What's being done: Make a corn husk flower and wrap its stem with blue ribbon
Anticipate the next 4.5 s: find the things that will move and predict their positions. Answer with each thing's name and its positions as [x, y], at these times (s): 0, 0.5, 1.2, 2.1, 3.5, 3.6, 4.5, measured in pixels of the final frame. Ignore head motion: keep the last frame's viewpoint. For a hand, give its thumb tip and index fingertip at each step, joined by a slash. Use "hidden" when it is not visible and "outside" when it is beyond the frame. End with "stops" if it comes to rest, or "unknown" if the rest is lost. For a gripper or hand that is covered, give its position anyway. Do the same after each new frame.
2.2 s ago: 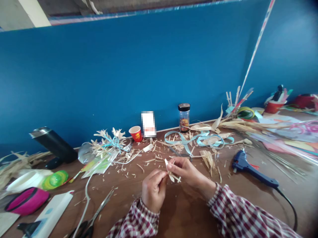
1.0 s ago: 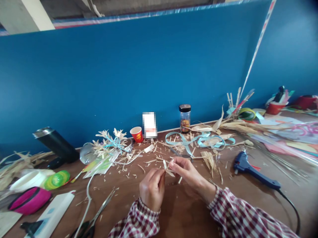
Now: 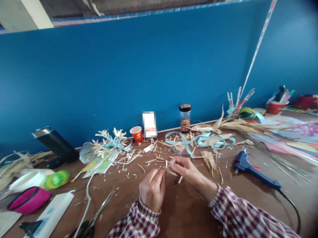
right hand: [170, 164]/[172, 170] [170, 167]/[170, 171] [170, 168]/[172, 174] [174, 171]/[172, 174] [173, 170]/[173, 171] [172, 169]/[173, 171] [171, 165]/[169, 170]

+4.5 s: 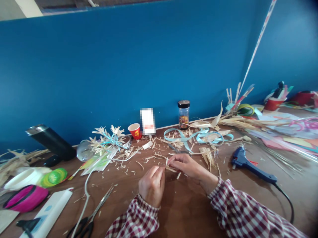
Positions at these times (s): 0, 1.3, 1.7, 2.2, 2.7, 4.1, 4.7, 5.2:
small corn husk flower: [167, 167] [168, 167] [169, 169] [168, 167] [168, 168] [159, 162] stops
right hand: [170, 162]/[167, 166] [171, 165]/[171, 167] [170, 166]/[170, 168] [170, 167]/[170, 168] [171, 161]/[172, 166] [167, 169]/[165, 175] [166, 169]/[164, 175] [165, 167]/[163, 172]

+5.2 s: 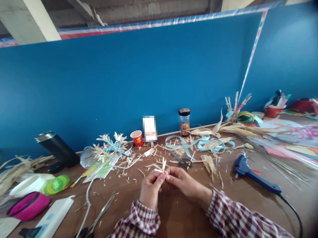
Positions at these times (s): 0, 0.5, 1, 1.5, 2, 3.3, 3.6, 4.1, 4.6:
left hand: [166, 174]/[166, 179] [164, 174]/[165, 172] [164, 174]/[164, 172] [164, 175]/[164, 175] [163, 175]/[164, 181] [168, 178]/[170, 180] [166, 175]/[167, 178] [171, 178]/[170, 180] [171, 178]/[170, 182]
right hand: [166, 175]/[165, 180] [165, 174]/[167, 177] [166, 174]/[167, 179] [165, 175]/[165, 179] [166, 174]/[167, 178] [168, 169]/[170, 176] [175, 162]/[170, 172] [169, 168]/[170, 174] [168, 169]/[170, 174]

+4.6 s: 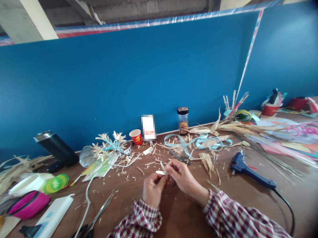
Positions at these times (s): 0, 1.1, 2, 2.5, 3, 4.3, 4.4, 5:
small corn husk flower: [162, 170] [161, 165] [158, 164] [148, 161] [159, 165] [161, 165] stops
blue hot glue gun: [246, 170] [246, 170] [251, 172] [259, 155] [241, 140] [184, 180] [185, 179] [185, 177]
left hand: [169, 175]/[168, 179] [164, 171]/[163, 172] [163, 169]/[160, 168] [151, 164]/[150, 164] [163, 171]/[162, 170] [165, 171]/[165, 173] stops
right hand: [166, 166]/[168, 171] [167, 165]/[166, 169] [260, 176]/[258, 170] [265, 165]/[262, 159] [242, 152]/[235, 156] [188, 184]/[193, 200] [188, 184]/[191, 198] [190, 184]/[191, 196]

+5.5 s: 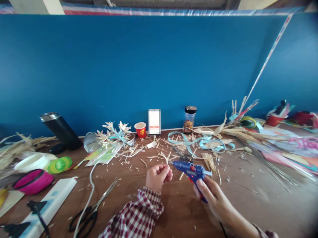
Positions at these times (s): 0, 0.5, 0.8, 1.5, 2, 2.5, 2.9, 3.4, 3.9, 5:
small corn husk flower: [166, 159] [168, 159] [168, 159] [168, 159] [168, 159] [168, 159] [167, 159] [168, 158] [148, 152] [132, 149]
blue hot glue gun: [194, 174] [193, 174] [193, 174] [193, 172] [193, 173] [193, 173] [201, 173] [240, 169] hidden [250, 177]
left hand: [171, 165]/[169, 167] [172, 166]/[171, 168] [171, 166]/[171, 168] [172, 166]/[171, 168] [171, 166]/[171, 168] [172, 167]/[171, 169] [170, 165]/[169, 167] [171, 166]/[170, 167] [151, 160]/[152, 160] [136, 153]/[135, 152]
right hand: [197, 180]/[197, 191] [196, 182]/[197, 193] [196, 182]/[198, 193] [196, 182]/[198, 192] [196, 182]/[199, 192] [196, 181]/[199, 192] [204, 182]/[201, 182] [243, 179]/[243, 172] [213, 163]/[209, 158] [162, 164]/[164, 165]

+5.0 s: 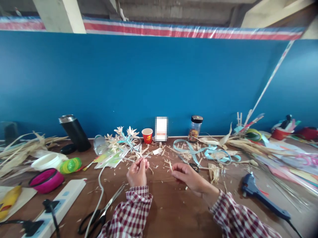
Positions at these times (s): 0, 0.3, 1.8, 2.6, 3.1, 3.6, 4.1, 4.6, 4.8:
small corn husk flower: [142, 155] [159, 157] [177, 166] [177, 166] [177, 166] [176, 166] stops
corn husk petal: [170, 166] [178, 169] [180, 164] [180, 165] hidden hidden hidden hidden hidden
left hand: [146, 158]/[144, 158] [164, 163]/[161, 163] [181, 174]/[178, 171] [180, 174]/[179, 173] [180, 174]/[179, 173] [181, 173]/[181, 176] [181, 174]/[181, 177] [178, 171]/[177, 171] [179, 172]/[176, 170]
right hand: [172, 172]/[173, 173] [177, 174]/[179, 174] [181, 170]/[181, 171] stops

